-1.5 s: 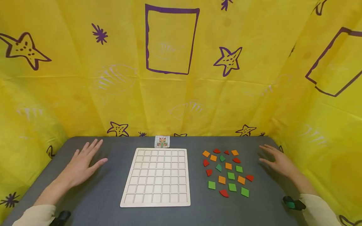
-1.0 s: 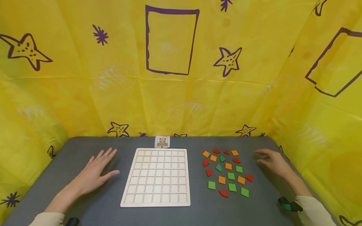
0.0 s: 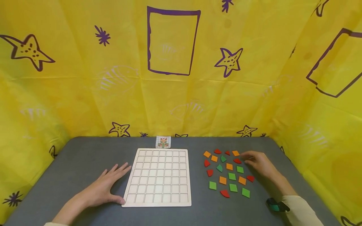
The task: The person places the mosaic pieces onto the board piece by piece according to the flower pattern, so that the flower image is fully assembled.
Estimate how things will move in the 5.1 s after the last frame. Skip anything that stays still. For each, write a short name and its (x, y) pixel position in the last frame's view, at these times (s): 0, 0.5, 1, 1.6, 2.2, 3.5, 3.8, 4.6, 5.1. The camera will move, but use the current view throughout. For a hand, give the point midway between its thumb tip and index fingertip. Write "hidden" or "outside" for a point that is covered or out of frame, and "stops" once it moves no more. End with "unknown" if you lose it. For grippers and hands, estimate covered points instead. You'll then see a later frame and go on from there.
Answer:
red quarter-circle tile: (238, 161) (238, 161) (238, 161) (238, 161) (241, 161) (234, 158) (229, 157) (212, 155) (203, 155)
left hand: (126, 185) (126, 190) (126, 190) (126, 190) (126, 191) (126, 193) (127, 194) (131, 191) (130, 191)
right hand: (242, 160) (237, 161) (238, 162) (235, 163) (239, 163) (233, 156) (228, 155) (211, 155) (202, 154)

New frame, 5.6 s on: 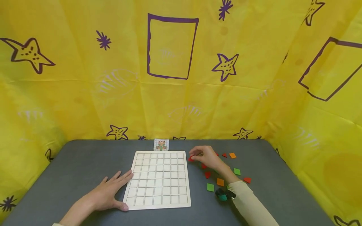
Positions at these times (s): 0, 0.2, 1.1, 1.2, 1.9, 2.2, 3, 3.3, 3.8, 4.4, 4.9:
red quarter-circle tile: (191, 159) (187, 160) (170, 161) stops
right hand: (188, 158) (185, 157) (167, 159) (166, 159) (163, 161) (164, 162) (164, 162) (165, 160) (184, 155) (211, 152) (222, 155)

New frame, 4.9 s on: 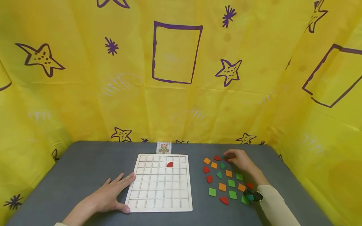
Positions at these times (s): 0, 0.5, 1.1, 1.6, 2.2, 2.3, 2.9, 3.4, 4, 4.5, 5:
red triangle tile: (227, 159) (227, 159) (228, 159) (226, 157) (216, 155) (213, 156) (202, 157) (189, 159) (174, 160) (167, 159) (162, 162)
right hand: (225, 159) (225, 160) (226, 161) (225, 157) (213, 156) (211, 156) (200, 158) (186, 159) (170, 161) (164, 160) (158, 162)

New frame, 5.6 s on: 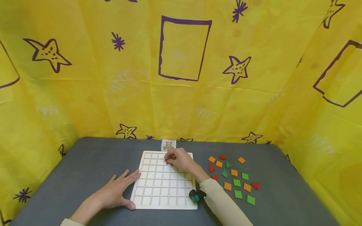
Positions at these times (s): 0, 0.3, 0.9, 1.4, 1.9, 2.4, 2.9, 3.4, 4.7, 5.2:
red quarter-circle tile: (223, 158) (223, 158) (223, 158) (223, 158) (223, 158) (223, 158) hidden hidden (223, 155) (212, 152)
right hand: (163, 162) (164, 162) (162, 162) (163, 162) (165, 161) (180, 155) (202, 154) (219, 156) (220, 155) (210, 151)

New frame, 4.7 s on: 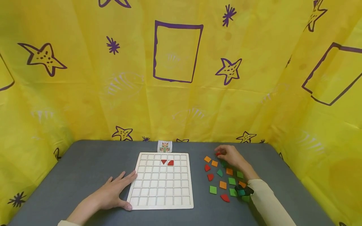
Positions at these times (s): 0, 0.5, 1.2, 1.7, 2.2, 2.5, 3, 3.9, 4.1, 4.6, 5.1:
red quarter-circle tile: (218, 154) (207, 151) (192, 152) (185, 154) (180, 155) (175, 155) (167, 157) (155, 162) stops
right hand: (215, 155) (205, 151) (189, 151) (181, 153) (176, 156) (171, 157) (162, 159) (151, 162) stops

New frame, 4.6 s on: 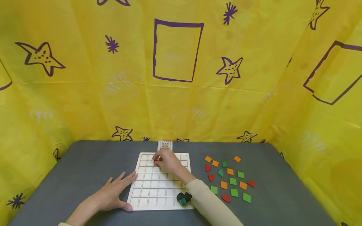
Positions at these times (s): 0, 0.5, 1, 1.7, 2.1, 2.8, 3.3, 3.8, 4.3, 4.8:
orange square tile: (208, 159) (208, 159) (208, 159) (208, 159) (208, 159) (208, 159) (208, 159) (203, 158) (194, 159) (186, 162)
right hand: (150, 163) (152, 162) (155, 160) (185, 153) (201, 154) (205, 158) (204, 158) (200, 156) (189, 157) (180, 159)

